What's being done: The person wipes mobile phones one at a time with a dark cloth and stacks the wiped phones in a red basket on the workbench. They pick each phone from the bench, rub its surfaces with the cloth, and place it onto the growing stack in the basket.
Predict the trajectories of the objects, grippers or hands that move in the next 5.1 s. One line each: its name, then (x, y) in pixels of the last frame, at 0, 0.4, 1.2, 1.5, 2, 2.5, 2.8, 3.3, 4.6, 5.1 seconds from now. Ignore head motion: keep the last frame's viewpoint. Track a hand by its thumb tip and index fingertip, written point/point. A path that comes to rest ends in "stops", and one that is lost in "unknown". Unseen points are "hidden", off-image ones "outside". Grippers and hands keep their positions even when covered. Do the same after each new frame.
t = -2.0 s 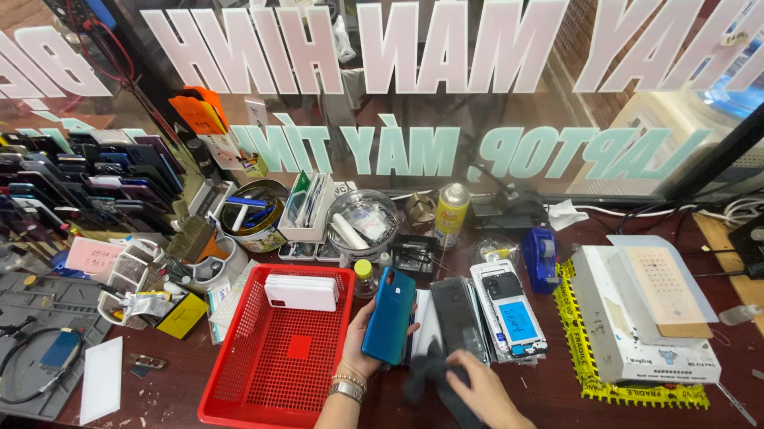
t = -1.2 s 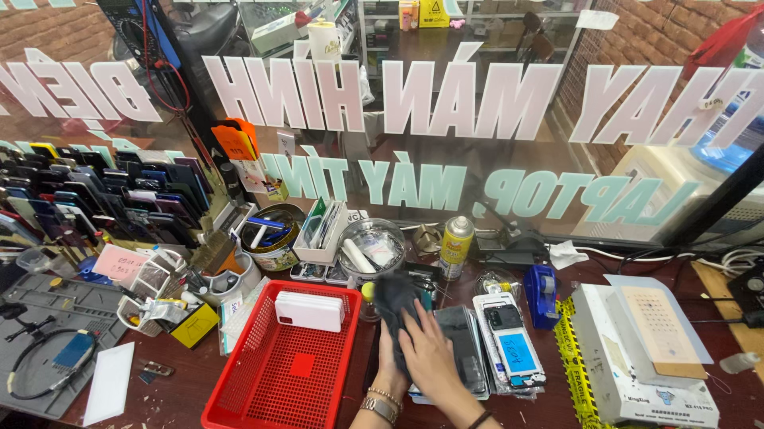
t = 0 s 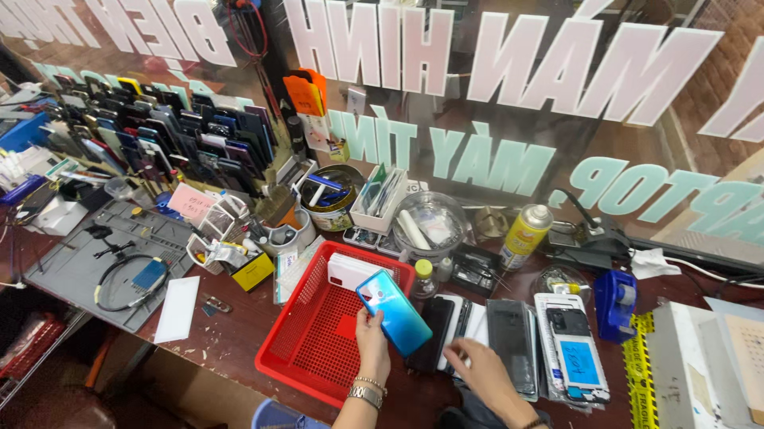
dark cloth: (472, 414) (472, 414) (472, 414) (472, 414) (472, 414) (461, 324) (415, 272) (435, 259) hidden hidden
teal blue phone: (394, 312) (357, 288) (332, 258) stops
matte black phone: (432, 331) (432, 331) (403, 296) (410, 297) (411, 291) (399, 281) (398, 280) (418, 276) (308, 246) (310, 238)
left hand: (379, 310)/(377, 302) (337, 297)/(326, 291) (376, 255)/(381, 250) (401, 285)/(389, 278) (400, 272)/(407, 267) (384, 267)/(394, 264) (391, 262)/(415, 264) (416, 282)/(420, 266) (304, 265)/(305, 262) (320, 256)/(316, 252)
right hand: (445, 356)/(449, 344) (363, 281)/(360, 268) (406, 256)/(408, 255) (406, 288)/(416, 283) (429, 304)/(434, 296) (452, 315)/(458, 303) (405, 275)/(416, 253) (442, 245)/(434, 237) (326, 257)/(325, 243) (333, 249)/(332, 239)

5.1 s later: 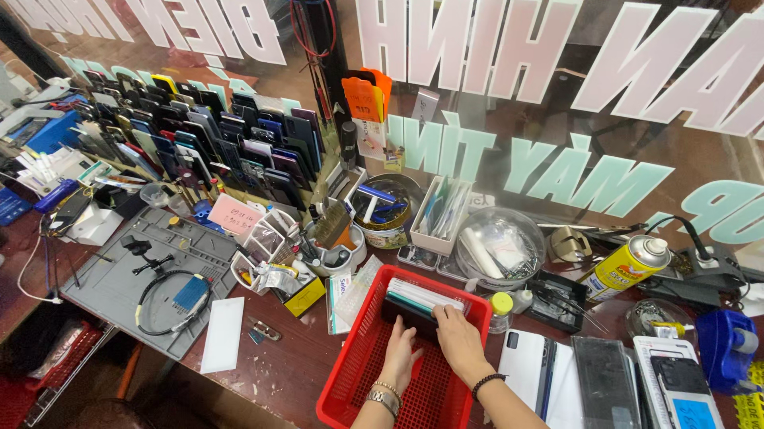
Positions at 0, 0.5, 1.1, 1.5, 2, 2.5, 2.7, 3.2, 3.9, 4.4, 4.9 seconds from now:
dark cloth: hidden hidden outside outside outside (534, 349) (494, 309) (524, 295) (480, 346) (461, 400) (461, 400)
matte black phone: (409, 319) (392, 375) (359, 366) stops
white phone with black camera: (521, 369) (521, 369) (481, 351) (476, 344) (470, 336) (471, 331) (477, 331) (494, 334) (444, 277) (399, 313) (379, 299)
left hand: (411, 330)/(398, 318) (390, 320)/(390, 311) (460, 329)/(463, 320) (475, 346)/(458, 335) (472, 344)/(457, 324) (473, 326)/(474, 318) (480, 324)/(498, 325) (502, 336)/(511, 327) (432, 280)/(437, 265) (385, 311)/(384, 297) (378, 303)/(377, 293)
right hand: (439, 329)/(436, 313) (412, 373)/(409, 354) (479, 359)/(508, 331) (489, 362)/(513, 336) outside/(518, 424) (524, 346)/(536, 326) (492, 331)/(505, 303) (530, 285)/(534, 283) (473, 364)/(487, 339) (423, 323)/(423, 306) (398, 304)/(393, 293)

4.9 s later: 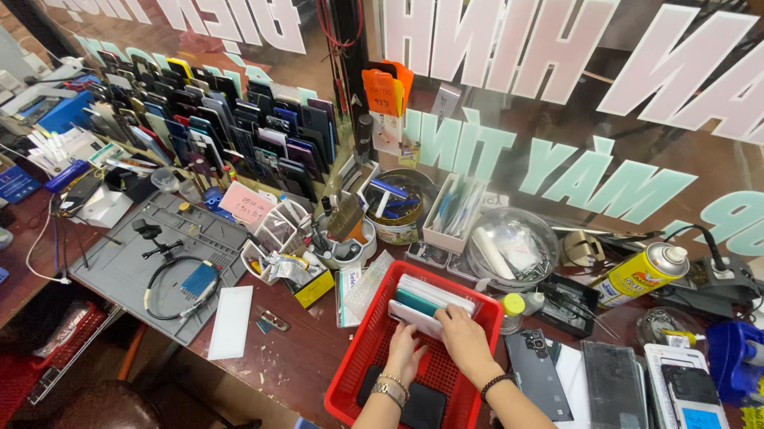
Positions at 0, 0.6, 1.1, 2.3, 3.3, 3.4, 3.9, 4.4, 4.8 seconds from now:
dark cloth: outside outside outside (620, 347) (587, 353) (581, 360) outside outside outside
gray-green phone: (540, 373) (527, 370) (516, 367) (565, 380) (548, 358) (533, 340) (469, 343) (453, 346) (423, 319)
left hand: (416, 324)/(412, 311) (424, 310)/(399, 294) (529, 361)/(502, 341) (545, 347)/(584, 351) (552, 339)/(566, 330) (551, 341)/(565, 333) (465, 336)/(467, 326) (435, 339)/(437, 331) (412, 332)/(403, 321)
right hand: (445, 329)/(439, 316) (506, 316)/(513, 312) (529, 394)/(534, 386) (612, 349)/(622, 324) (578, 377)/(580, 348) (574, 386)/(584, 347) outside (493, 370)/(486, 358) (456, 330)/(449, 321)

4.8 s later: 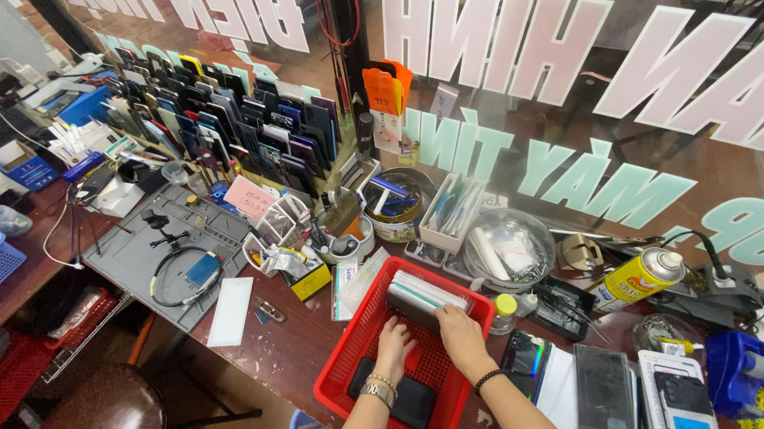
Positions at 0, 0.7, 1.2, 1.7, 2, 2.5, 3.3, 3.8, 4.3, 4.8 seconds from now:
dark cloth: outside outside outside outside outside (556, 400) (619, 355) (538, 376) outside outside
glossy dark iridescent phone: (521, 363) (521, 363) (512, 369) (542, 380) (536, 372) (526, 336) (555, 374) (497, 325) (435, 334) (406, 309)
left hand: (403, 325)/(395, 314) (454, 319)/(456, 310) (495, 368)/(484, 350) (531, 370)/(533, 364) (528, 362)/(534, 350) (523, 349)/(522, 328) (547, 370)/(555, 355) (496, 347)/(504, 334) (405, 331)/(418, 322) (406, 332)/(396, 308)
right hand: (444, 323)/(437, 314) (541, 343)/(540, 341) (516, 376)/(526, 367) (563, 388)/(569, 371) outside/(523, 427) (552, 406)/(568, 373) (624, 352)/(631, 336) (535, 423)/(543, 391) (508, 369)/(503, 347) (435, 327)/(435, 314)

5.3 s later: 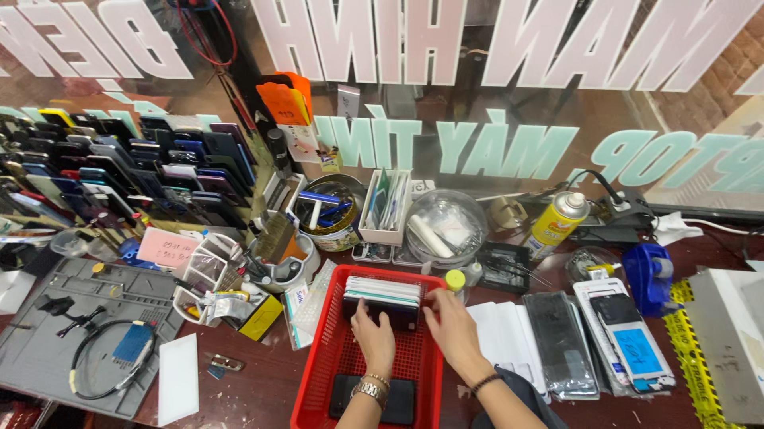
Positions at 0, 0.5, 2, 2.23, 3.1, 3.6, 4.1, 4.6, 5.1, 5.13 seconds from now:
dark cloth: (519, 399) (524, 427) (550, 299) (569, 298) (577, 365) (526, 376) (524, 428) stops
white phone: (489, 334) (493, 348) hidden (566, 341) (531, 316) (475, 307) (444, 338) (390, 327) stops
white phone: hidden (536, 359) (536, 359) (536, 359) (536, 359) (536, 359) (536, 359) (536, 359) (519, 350) (519, 350)
left hand: (385, 312)/(363, 297) (505, 358)/(463, 339) (563, 337)/(568, 328) (585, 351)/(581, 325) (530, 315)/(538, 301) (481, 312)/(479, 296) (424, 349)/(427, 337) (387, 339)/(363, 327) (448, 326)/(430, 302) (466, 332)/(451, 309)
right hand: (428, 314)/(432, 302) outside/(508, 425) (561, 275)/(564, 259) (579, 268)/(565, 270) (579, 325)/(571, 306) (531, 368)/(527, 338) (491, 345)/(479, 324) (424, 327)/(419, 317) (513, 340)/(521, 323) (517, 345)/(527, 327)

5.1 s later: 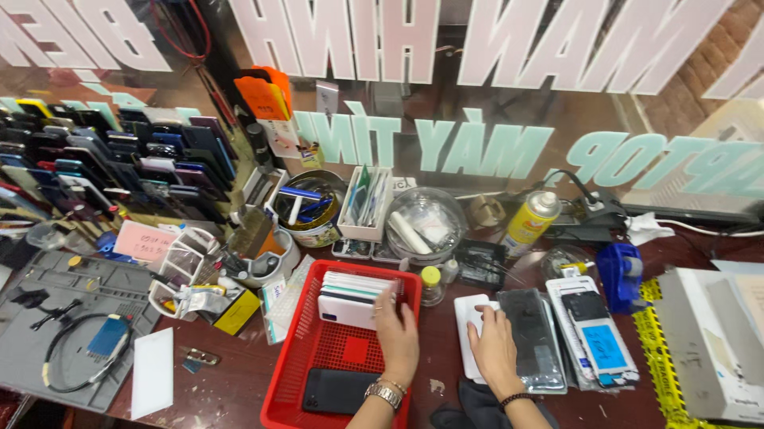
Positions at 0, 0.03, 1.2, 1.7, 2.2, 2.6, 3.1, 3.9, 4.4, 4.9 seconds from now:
dark cloth: (472, 408) (472, 408) (466, 329) (489, 309) (469, 299) (450, 323) (461, 407) stops
white phone: (473, 334) (474, 334) (474, 301) (478, 309) (455, 308) (437, 307) (396, 333) (353, 317) stops
white phone: hidden hidden hidden hidden (499, 350) (499, 350) (499, 350) (499, 350) (492, 345) (471, 347)
left hand: (407, 311)/(392, 289) (424, 316)/(412, 295) (450, 325)/(454, 305) (481, 329)/(483, 312) (483, 329)/(483, 315) (434, 316)/(437, 301) (375, 338)/(386, 328) (366, 329)/(337, 311) (490, 342)/(470, 333) (465, 354)/(447, 344)
right hand: (469, 324)/(478, 309) (473, 330)/(483, 313) (471, 344)/(481, 306) (492, 289)/(506, 267) (476, 296)/(492, 260) (453, 343)/(451, 324) (426, 343)/(412, 316) (384, 319)/(373, 299) (508, 357)/(504, 328) (522, 373)/(516, 338)

